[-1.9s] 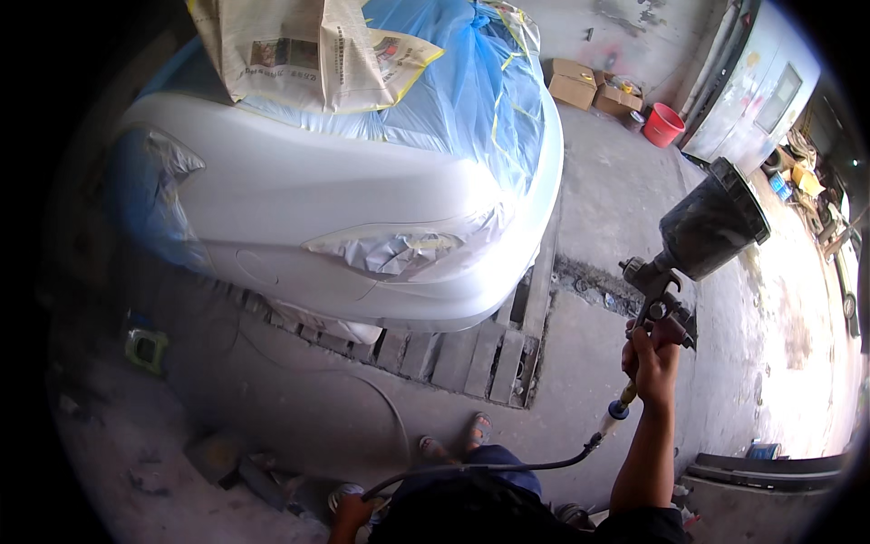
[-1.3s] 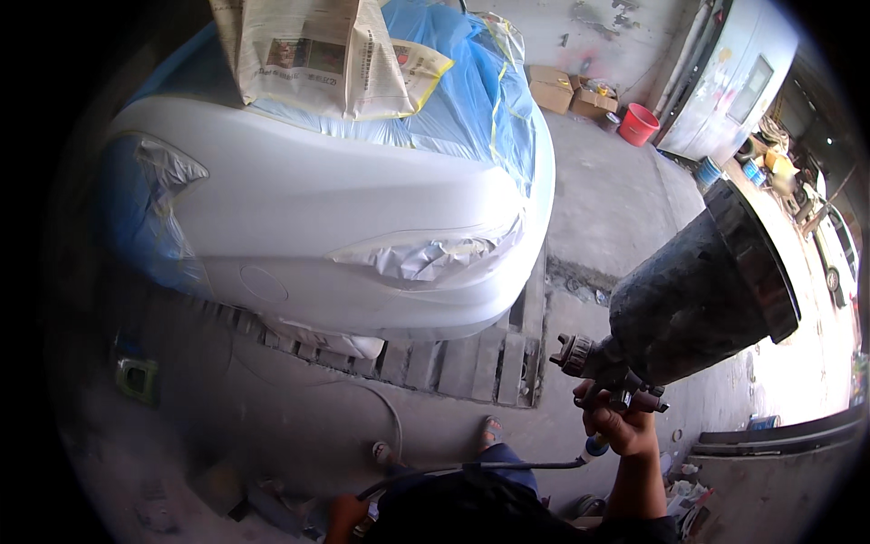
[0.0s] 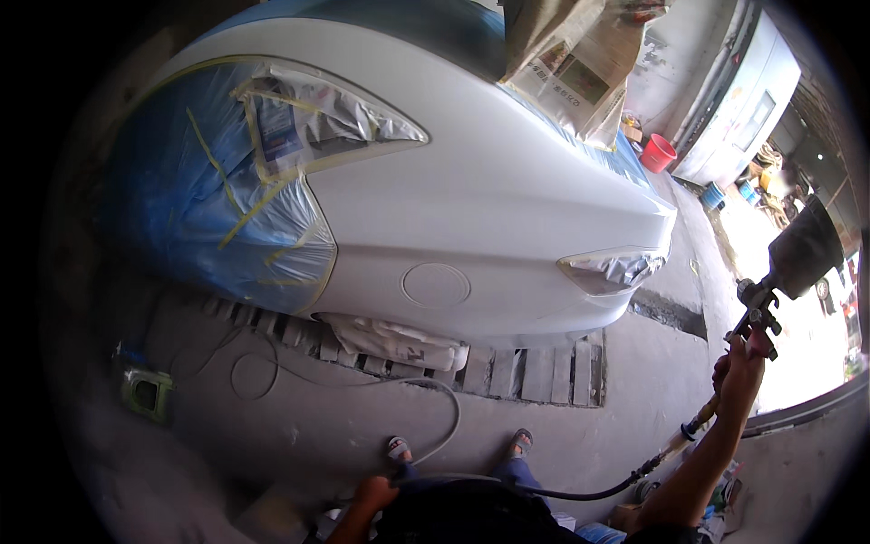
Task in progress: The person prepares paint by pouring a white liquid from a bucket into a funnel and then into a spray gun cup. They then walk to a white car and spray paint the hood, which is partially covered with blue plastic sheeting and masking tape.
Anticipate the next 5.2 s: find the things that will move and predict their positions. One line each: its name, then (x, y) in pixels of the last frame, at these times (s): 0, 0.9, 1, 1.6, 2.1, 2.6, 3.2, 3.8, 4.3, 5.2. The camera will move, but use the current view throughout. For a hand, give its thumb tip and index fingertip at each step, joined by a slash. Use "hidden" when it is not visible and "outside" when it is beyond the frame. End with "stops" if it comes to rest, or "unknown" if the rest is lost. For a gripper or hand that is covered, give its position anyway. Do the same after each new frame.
paint spray gun with black cup: (779, 283) (336, 139) (300, 144) (528, 125) (295, 164) (623, 208) (768, 288) (728, 290) (462, 262) (723, 351)
grey air hose: (503, 486) (407, 480) (405, 478) (430, 481) (404, 477) (432, 481) (509, 484) (482, 481) (385, 482) (452, 478)
left hand: (399, 489)/(387, 488) (339, 500)/(333, 498) (339, 505)/(333, 502) (344, 487)/(341, 483) (340, 497)/(334, 495) (347, 486)/(335, 485) (402, 479)/(385, 475) (381, 485)/(368, 481) (319, 494)/(319, 487) (355, 489)/(346, 484)
right hand: (738, 336)/(736, 334) (330, 279)/(341, 273) (300, 277)/(312, 268) (471, 277)/(483, 284) (290, 289)/(298, 286) (552, 320)/(553, 321) (736, 334)/(736, 328) (681, 343)/(679, 352) (400, 363)/(402, 353) (659, 387)/(656, 393)

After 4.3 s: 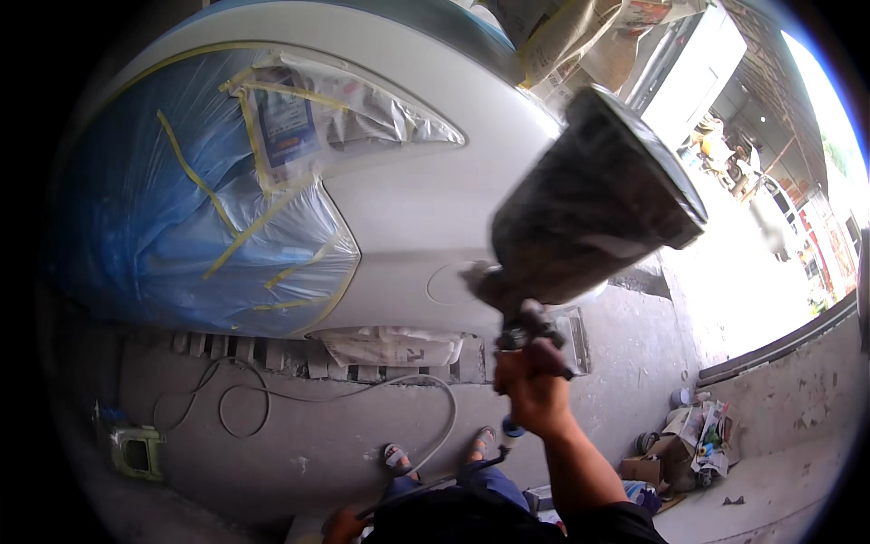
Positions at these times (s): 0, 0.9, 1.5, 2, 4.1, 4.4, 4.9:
paint spray gun with black cup: (551, 258) (714, 301) (484, 349) (652, 332) (716, 306) (725, 314) (759, 327)
grey air hose: (428, 487) (493, 464) (400, 489) (453, 479) (542, 418) (530, 424) (507, 448)
left hand: (367, 520)/(363, 512) (407, 502)/(394, 500) (362, 533)/(348, 535) (377, 520)/(365, 519) (489, 461)/(473, 466) (456, 461)/(442, 462) (402, 463)/(390, 462)
right hand: (506, 359)/(503, 349) (671, 337)/(669, 343) (454, 406)/(450, 406) (609, 364)/(607, 370) (694, 320)/(691, 310) (695, 331)/(690, 321) (723, 354)/(712, 348)

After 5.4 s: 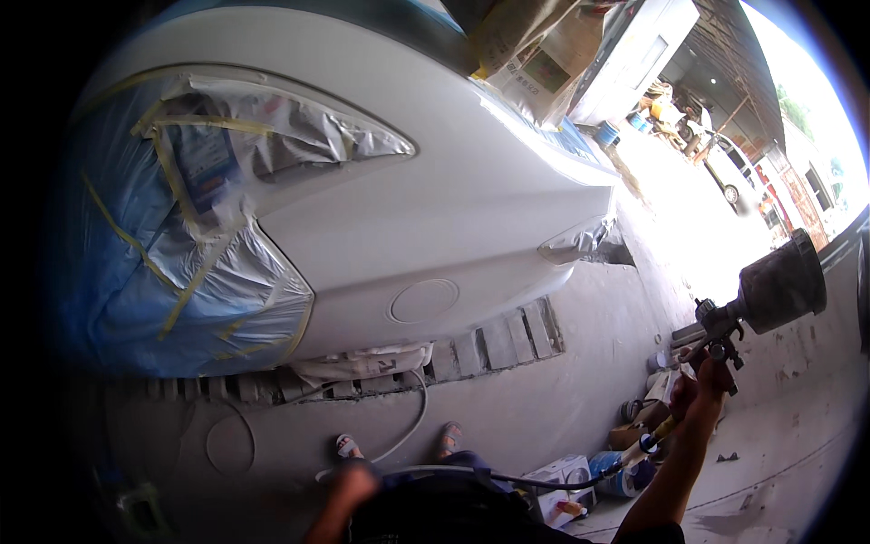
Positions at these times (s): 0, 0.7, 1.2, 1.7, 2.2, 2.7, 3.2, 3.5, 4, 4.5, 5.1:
paint spray gun with black cup: (748, 307) (632, 209) (705, 201) (675, 145) (682, 133) (728, 207) (712, 252) (712, 263) (613, 336) (711, 281) (625, 387)
grey air hose: (483, 473) (424, 486) (478, 476) (471, 486) (496, 478) (528, 451) (510, 448) (475, 457) (436, 473) (508, 445) (483, 461)
left hand: (377, 480)/(366, 479) (321, 491)/(316, 490) (357, 477)/(349, 475) (350, 478)/(339, 476) (377, 473)/(362, 475) (417, 462)/(399, 463) (398, 469)/(385, 468) (372, 492)/(362, 492) (363, 509)/(348, 512) (422, 493)/(406, 493) (428, 504)/(415, 507)
right hand: (706, 361)/(694, 353) (593, 330)/(557, 316) (688, 253)/(672, 271) (672, 233)/(649, 240) (690, 191)/(671, 205) (721, 230)/(712, 247) (694, 281)/(687, 289) (675, 303)/(662, 308) (575, 398)/(564, 383) (685, 307)/(674, 312) (605, 395)/(601, 390)

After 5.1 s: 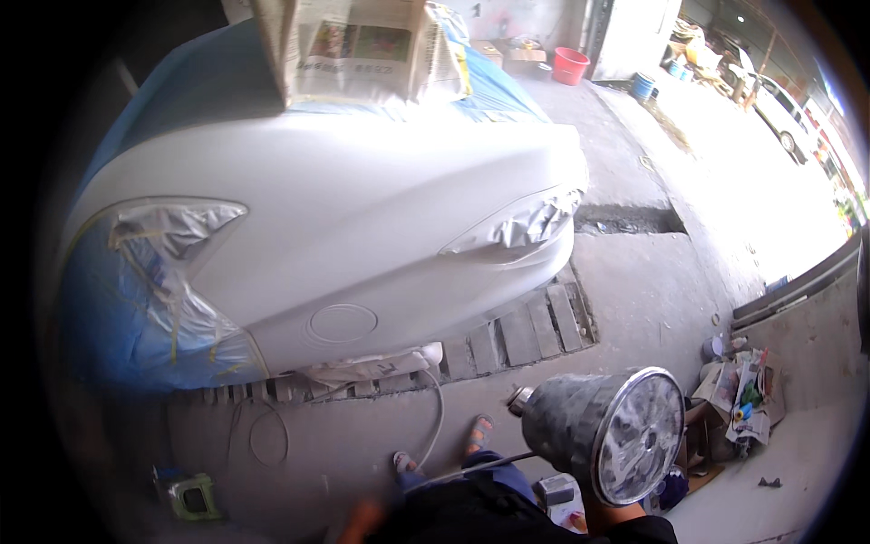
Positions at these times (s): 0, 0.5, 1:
paint spray gun with black cup: (578, 428) (652, 341) (374, 461)
grey air hose: (455, 475) (437, 479) (368, 501)
left hand: (387, 510)/(378, 511) (373, 511)/(369, 511) (314, 528)/(312, 524)
right hand: (545, 437)/(539, 430) (594, 384)/(593, 371) (340, 483)/(332, 480)

